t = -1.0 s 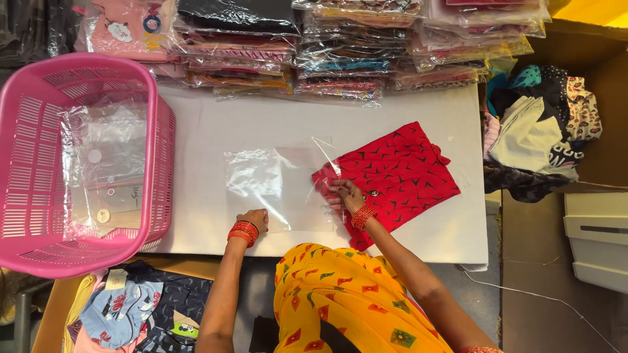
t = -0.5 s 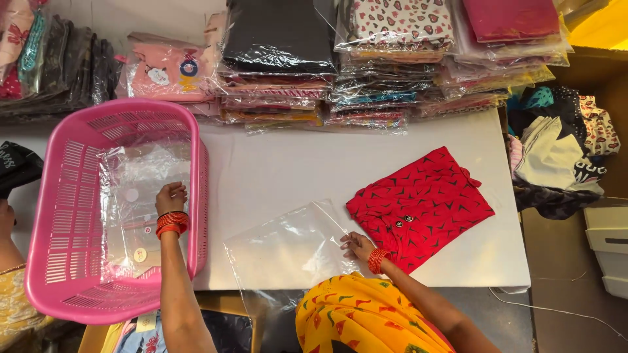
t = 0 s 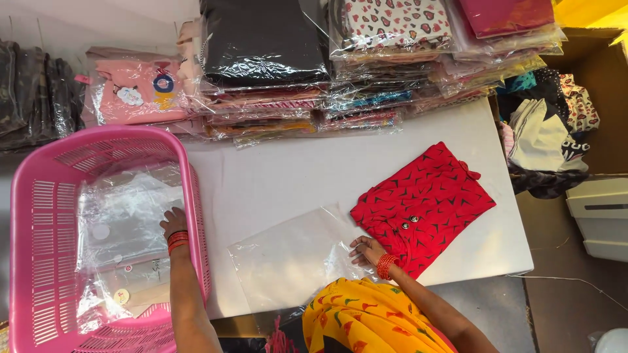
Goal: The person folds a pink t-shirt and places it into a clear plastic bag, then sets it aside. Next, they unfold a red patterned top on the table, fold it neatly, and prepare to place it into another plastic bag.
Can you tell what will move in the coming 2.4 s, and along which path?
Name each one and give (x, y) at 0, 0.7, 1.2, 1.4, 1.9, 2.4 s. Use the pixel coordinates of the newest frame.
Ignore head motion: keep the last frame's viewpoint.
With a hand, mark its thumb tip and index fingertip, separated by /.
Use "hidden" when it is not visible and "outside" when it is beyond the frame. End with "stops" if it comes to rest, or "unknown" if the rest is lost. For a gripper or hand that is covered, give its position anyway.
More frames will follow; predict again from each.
clear plastic bag: (130, 218) (128, 207) (83, 194) (74, 188) (314, 197) (325, 222)
left hand: (190, 221)/(174, 209) (114, 213)/(122, 212) (94, 223)/(99, 202) (114, 220)/(123, 207) (342, 220)/(339, 208) (175, 216)/(176, 208)
right hand: (358, 248)/(352, 246) (358, 241)/(352, 240) (358, 240)/(352, 239) (359, 240)/(351, 238) (357, 232)/(348, 230) (356, 239)/(353, 232)

